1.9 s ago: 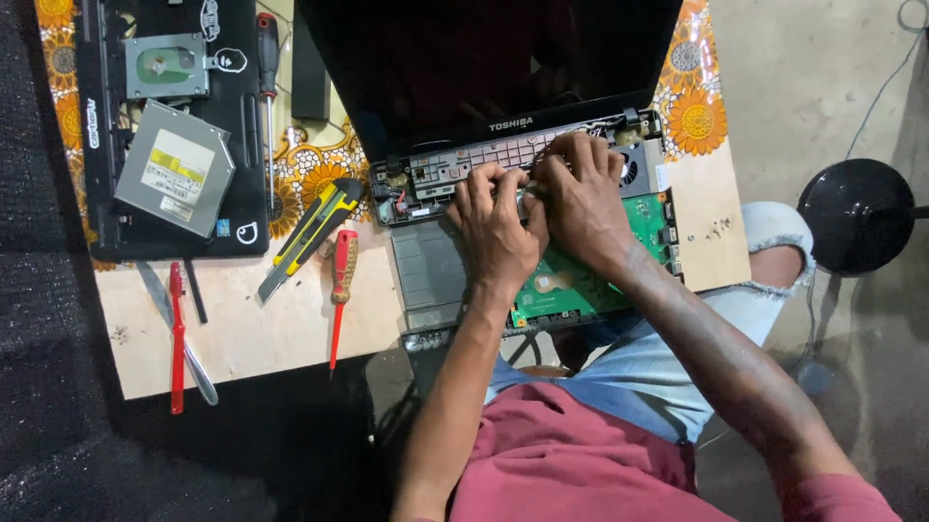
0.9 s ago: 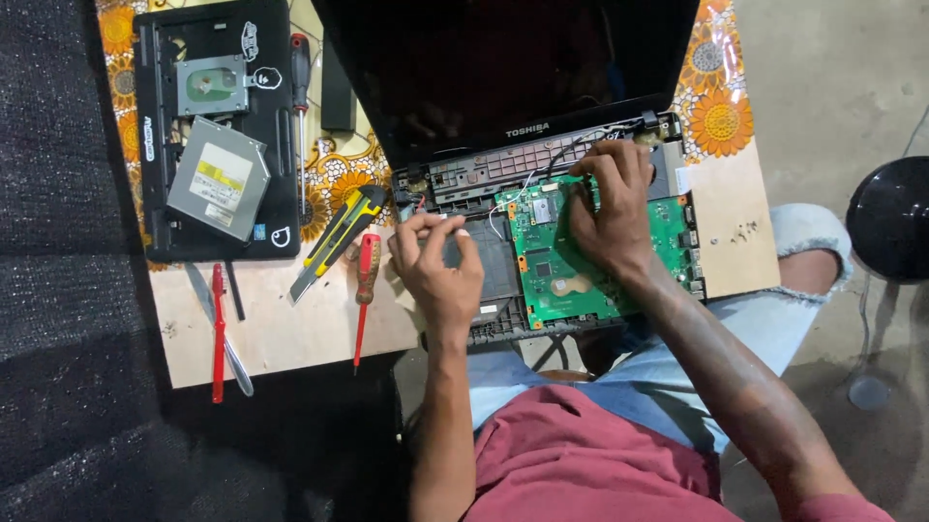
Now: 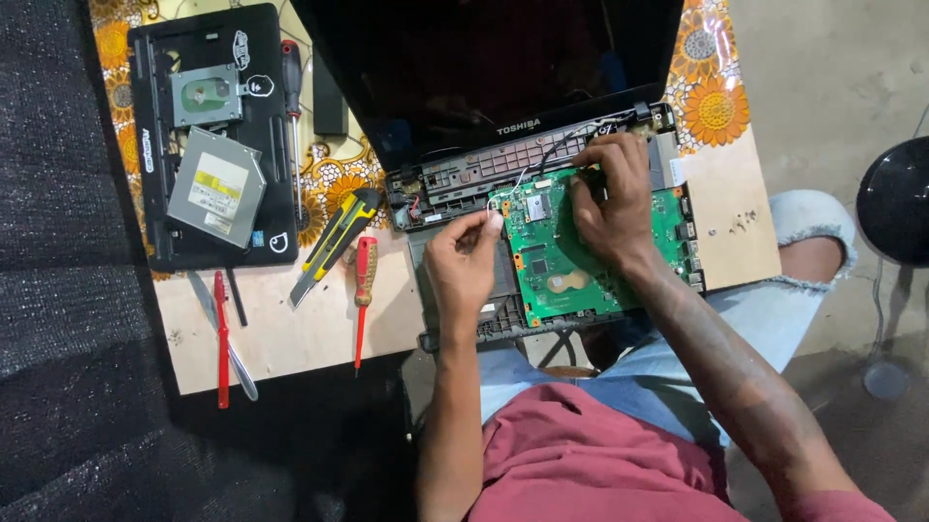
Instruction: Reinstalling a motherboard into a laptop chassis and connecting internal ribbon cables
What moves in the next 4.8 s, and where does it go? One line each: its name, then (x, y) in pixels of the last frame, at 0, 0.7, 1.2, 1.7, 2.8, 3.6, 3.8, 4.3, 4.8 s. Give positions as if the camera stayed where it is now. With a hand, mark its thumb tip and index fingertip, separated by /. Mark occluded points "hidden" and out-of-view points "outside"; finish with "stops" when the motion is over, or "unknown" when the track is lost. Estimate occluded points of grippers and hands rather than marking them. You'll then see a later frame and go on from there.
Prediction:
left hand: (498, 221)/(495, 214) (508, 201)/(493, 178) (513, 202)/(520, 190) (512, 202)/(513, 191) (509, 202)/(515, 186) (503, 206)/(502, 212) stops
right hand: (579, 174)/(576, 165) (570, 177)/(567, 174) (564, 177)/(563, 178) (555, 182)/(550, 187) (525, 202)/(524, 197) (525, 208)/(525, 204) (523, 210)/(522, 207) stops

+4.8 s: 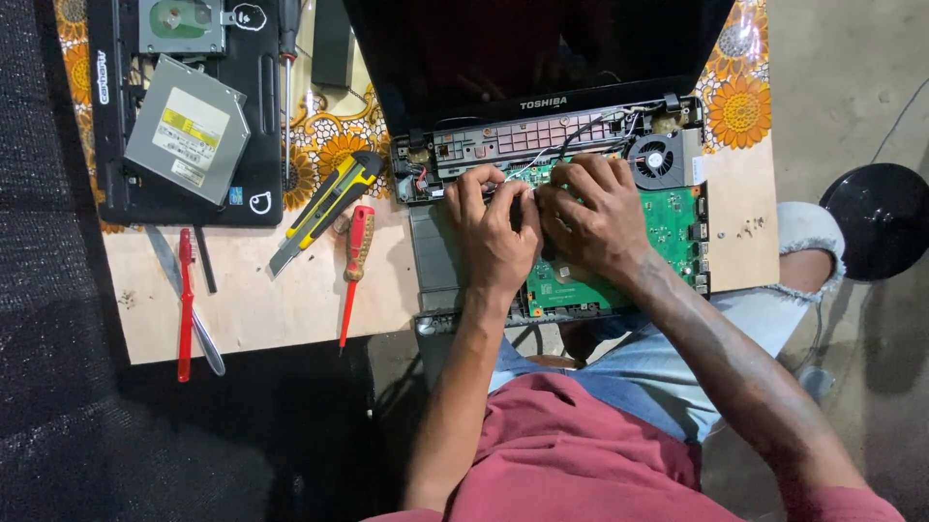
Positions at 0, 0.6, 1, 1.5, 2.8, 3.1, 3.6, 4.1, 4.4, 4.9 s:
right hand: (543, 194)/(546, 194) (546, 199)/(556, 209) (542, 196)/(552, 205) (543, 195)/(546, 200) (564, 192)/(561, 193) (565, 193)/(562, 194) (566, 191)/(561, 194) (559, 192)/(561, 192) (563, 189)/(563, 190) (566, 184)/(568, 186)

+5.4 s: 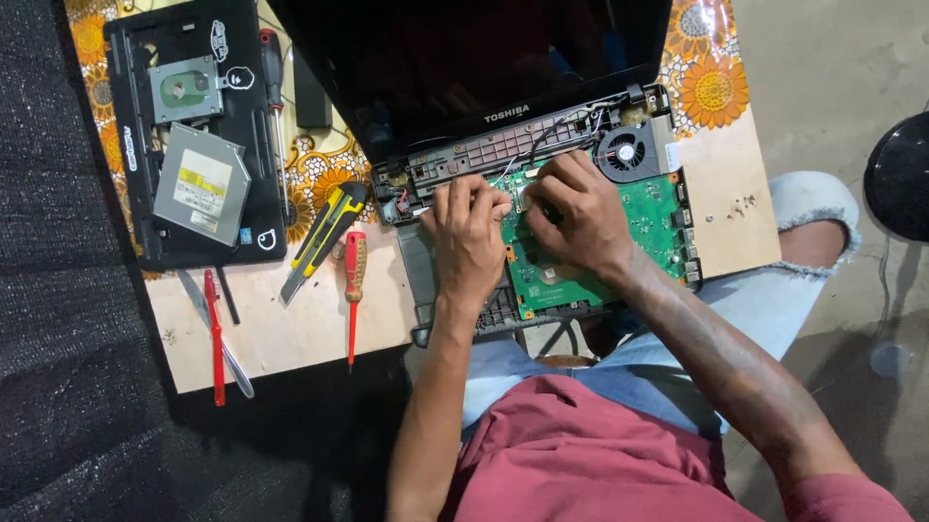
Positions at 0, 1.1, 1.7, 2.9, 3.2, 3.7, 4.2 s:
left hand: (510, 197)/(504, 202) (493, 215)/(507, 209) (487, 212)/(510, 207) (490, 217)/(509, 215) (489, 219)/(512, 215) (493, 224)/(511, 217) (442, 199)/(453, 186)
right hand: (532, 196)/(531, 195) (540, 193)/(535, 188) (537, 196)/(533, 187) (524, 206)/(530, 205) (524, 212)/(531, 203) (524, 211)/(539, 208) (538, 201)/(549, 207)

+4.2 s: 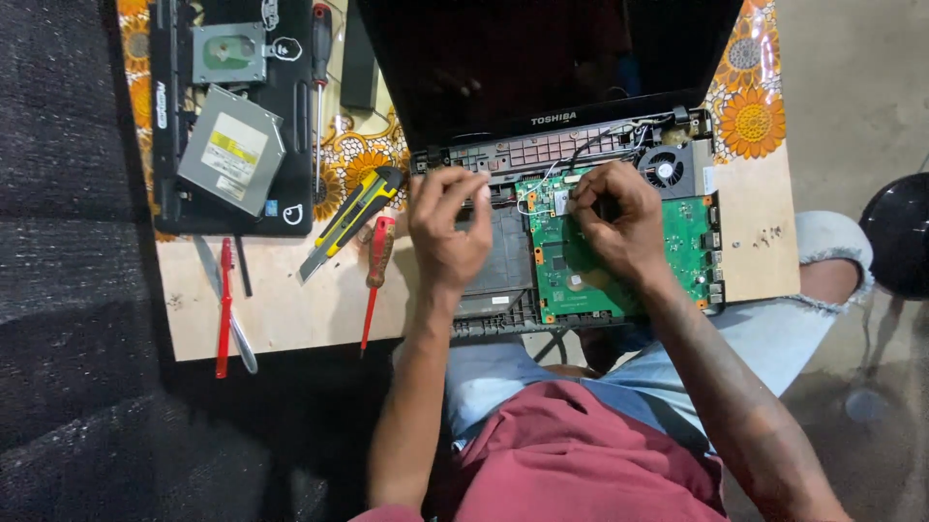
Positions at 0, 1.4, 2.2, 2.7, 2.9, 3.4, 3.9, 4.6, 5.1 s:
thin white antenna wire: (537, 184) (559, 163) (550, 176) stops
left hand: (479, 188)/(493, 177) (564, 192)/(579, 172) (545, 185)/(550, 189) (549, 191)/(554, 185) (542, 193)/(548, 186) (538, 200)/(544, 202) (533, 202)/(539, 207) stops
right hand: (569, 203)/(580, 210) (578, 202)/(583, 208) (575, 201)/(583, 211) (577, 199)/(585, 209) (577, 201)/(583, 207) (582, 194)/(577, 191) stops

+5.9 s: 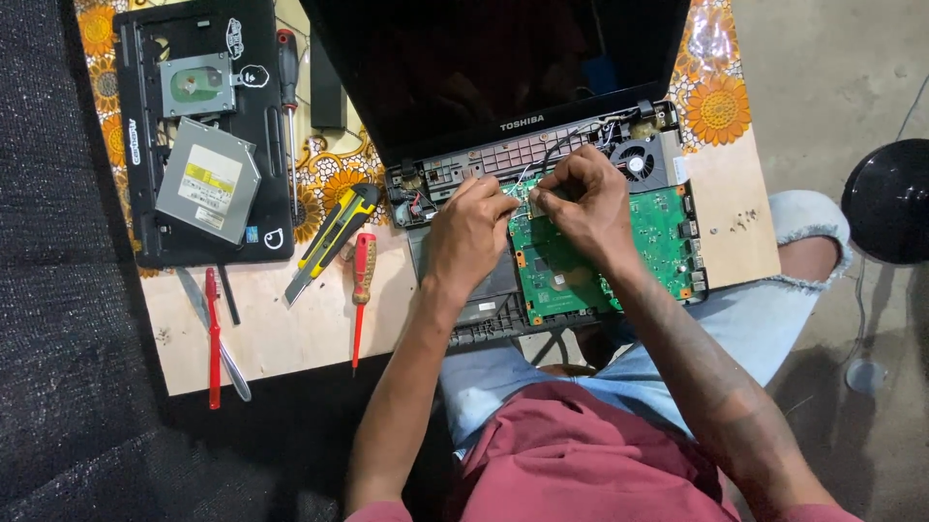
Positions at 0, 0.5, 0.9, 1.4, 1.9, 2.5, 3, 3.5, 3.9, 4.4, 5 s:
red and black power cable: (415, 203) (415, 203) (415, 203) (415, 203) (415, 203) (415, 203) (415, 203) (445, 205) (466, 207) (455, 205) (433, 205)
left hand: (506, 207)/(515, 208) (506, 208)/(515, 209) (504, 208)/(515, 209) (503, 208)/(513, 211) (500, 208)/(512, 215) (501, 205)/(509, 206) (417, 277)/(430, 263) (447, 221)/(437, 195) (480, 214)/(477, 211) (461, 212)/(459, 210) (431, 199)/(430, 197)
right hand: (536, 196)/(545, 190) (536, 197)/(545, 192) (536, 197)/(545, 194) (534, 203)/(543, 198) (535, 206)/(540, 202) (533, 208)/(540, 208) (547, 232)/(555, 229) (578, 264)/(576, 253) stops

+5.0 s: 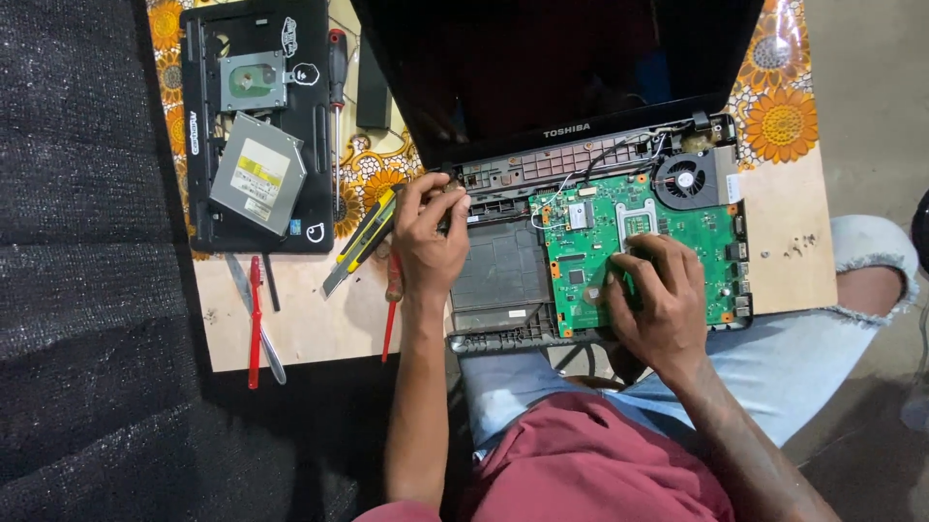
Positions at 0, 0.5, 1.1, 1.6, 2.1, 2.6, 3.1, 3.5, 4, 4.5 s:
red and black power cable: (467, 202) (472, 204) (472, 205) (479, 201) (479, 201) (491, 203) stops
left hand: (466, 196)/(465, 194) (472, 202)/(467, 194) (475, 200)/(464, 196) (469, 204)/(485, 202) (465, 207)/(477, 197) (463, 209)/(483, 201) stops
right hand: (612, 272)/(610, 259) (611, 271)/(609, 258) (609, 271)/(607, 258) (610, 271)/(609, 259) (608, 265)/(610, 255) (521, 206)/(516, 194) (518, 198)/(512, 194) (520, 200)/(510, 194) (525, 200)/(504, 199) (527, 202)/(504, 202)

